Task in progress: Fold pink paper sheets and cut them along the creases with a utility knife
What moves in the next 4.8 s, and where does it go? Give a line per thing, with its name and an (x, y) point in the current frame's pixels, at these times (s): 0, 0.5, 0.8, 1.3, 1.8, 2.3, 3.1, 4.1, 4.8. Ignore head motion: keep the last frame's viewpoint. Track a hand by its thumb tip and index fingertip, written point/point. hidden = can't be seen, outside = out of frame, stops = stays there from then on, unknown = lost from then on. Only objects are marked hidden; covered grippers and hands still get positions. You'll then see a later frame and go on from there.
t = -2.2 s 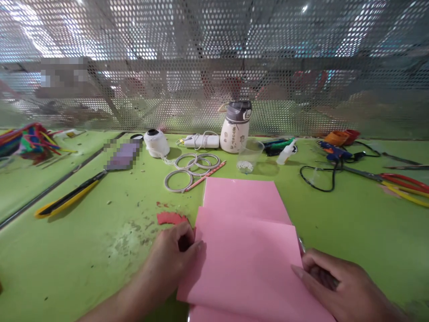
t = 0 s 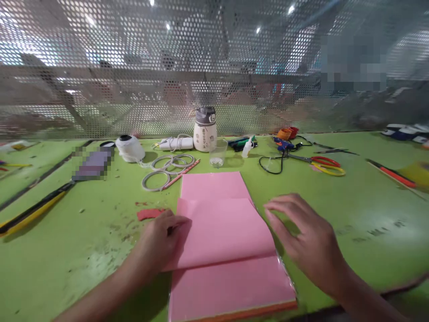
folded pink paper sheet: (221, 232) (217, 227) (217, 228) (217, 232) (215, 229) (216, 227) (214, 224) (215, 229) (219, 238)
left hand: (183, 223)/(191, 224) (177, 222)/(190, 217) (176, 220)/(188, 215) (215, 307)/(221, 276) outside/(219, 276) outside/(216, 281) outside/(201, 286) (180, 271)/(184, 275) (180, 300)/(197, 283)
right hand: (268, 217)/(260, 214) outside/(198, 261) outside/(200, 261) (210, 315)/(201, 260) outside/(209, 258) outside/(219, 259) (262, 320)/(248, 256) (264, 260)/(247, 253) (283, 266)/(259, 257)

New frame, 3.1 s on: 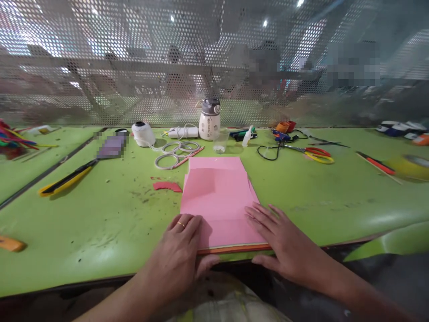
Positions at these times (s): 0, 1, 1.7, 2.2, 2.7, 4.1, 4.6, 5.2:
folded pink paper sheet: (217, 192) (218, 196) (221, 200) (226, 208) (225, 207) (227, 200) (217, 198) (226, 204)
left hand: (219, 254)/(206, 234) (190, 223)/(193, 227) (193, 233)/(204, 225) (189, 237)/(203, 223) (194, 233)/(204, 218) (186, 188)/(189, 193) (219, 235)/(223, 238) (196, 226)/(212, 221)
right hand: (252, 258)/(244, 216) (256, 220)/(243, 216) (270, 221)/(252, 217) (273, 225)/(254, 209) (270, 214)/(254, 209) (263, 232)/(252, 230) (242, 242)/(230, 241) (268, 229)/(243, 215)

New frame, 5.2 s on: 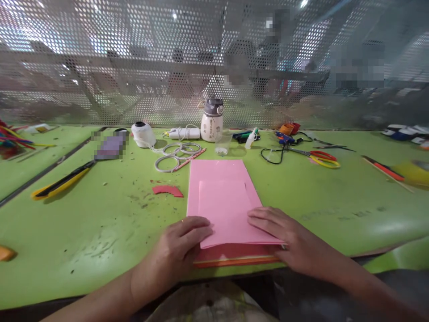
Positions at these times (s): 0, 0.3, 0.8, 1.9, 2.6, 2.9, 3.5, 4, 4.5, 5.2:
folded pink paper sheet: (229, 211) (226, 200) (226, 198) (225, 200) (224, 198) (224, 198) (225, 199) (226, 197) (225, 197) (224, 193)
left hand: (197, 235)/(215, 231) (201, 217)/(207, 219) (201, 202)/(202, 191) (198, 202)/(203, 194) (197, 199)/(202, 207) (198, 199)/(203, 205) (203, 199)/(205, 204) (204, 199)/(205, 203) (204, 203)/(204, 204) (209, 207)/(205, 206)
right hand: (274, 239)/(247, 223) (258, 216)/(251, 220) (247, 198)/(247, 197) (247, 198)/(244, 194) (247, 197)/(241, 198) (249, 199)/(242, 197) (249, 198)/(242, 196) (248, 196)/(243, 197) (245, 195)/(243, 199) (228, 235)/(217, 214)

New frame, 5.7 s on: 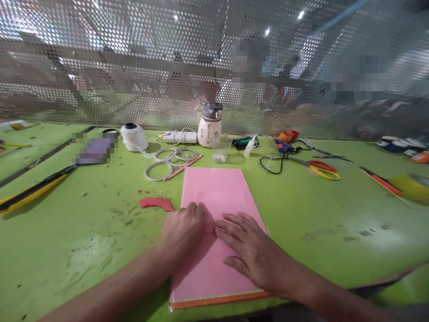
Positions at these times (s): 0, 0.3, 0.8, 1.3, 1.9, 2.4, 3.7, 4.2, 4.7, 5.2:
folded pink paper sheet: (223, 208) (221, 206) (220, 207) (222, 209) (224, 211) (221, 216) (224, 219) (221, 213) (221, 201) (224, 184)
left hand: (207, 221)/(201, 222) (204, 224)/(202, 227) (216, 254)/(210, 252) (200, 251)/(201, 249) (215, 272)/(206, 251) (214, 271)/(206, 249) (197, 208)/(205, 195) (191, 194)/(199, 188) (205, 202)/(205, 198) (201, 194)/(192, 204)
right hand: (224, 261)/(213, 231) (223, 261)/(213, 232) (231, 264)/(220, 232) (261, 259)/(249, 227) (269, 257)/(254, 229) (205, 244)/(193, 222) (241, 212)/(235, 196) (243, 208)/(240, 185) (243, 192)/(245, 190) (253, 183)/(245, 179)

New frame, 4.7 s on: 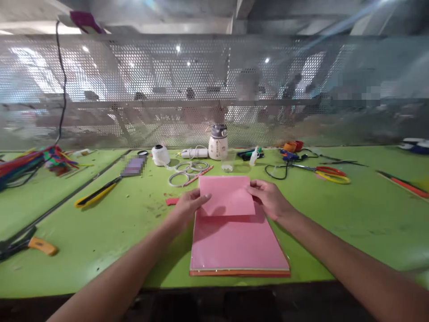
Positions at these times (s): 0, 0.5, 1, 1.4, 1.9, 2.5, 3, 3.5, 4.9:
folded pink paper sheet: (227, 195) (228, 182) (228, 183) (226, 200) (226, 198) (223, 196) (227, 202) (224, 201) (227, 199)
left hand: (214, 193)/(215, 194) (211, 187)/(205, 197) (204, 183)/(208, 192) (211, 187)/(212, 197) (209, 186)/(211, 195) (209, 185)/(209, 192) (214, 194)/(214, 195) (214, 192)/(213, 194) (216, 193)/(212, 186)
right hand: (243, 187)/(247, 188) (250, 179)/(246, 179) (248, 188)/(251, 199) (250, 188)/(249, 198) (248, 189)/(249, 200) (245, 192)/(241, 191) (247, 190)/(245, 190) (248, 189)/(246, 184) (241, 194)/(238, 197)

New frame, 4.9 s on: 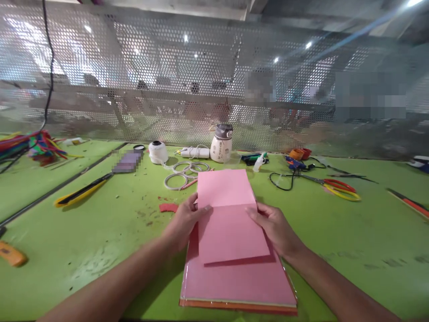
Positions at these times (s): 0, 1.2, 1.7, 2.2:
folded pink paper sheet: (229, 213) (229, 207) (235, 204) (232, 203)
left hand: (217, 206)/(213, 195) (208, 206)/(215, 202) (210, 214)/(223, 214) (219, 208)/(213, 207)
right hand: (245, 210)/(241, 211) (254, 211)/(250, 209) (261, 211)/(256, 212) (256, 206)/(258, 206)

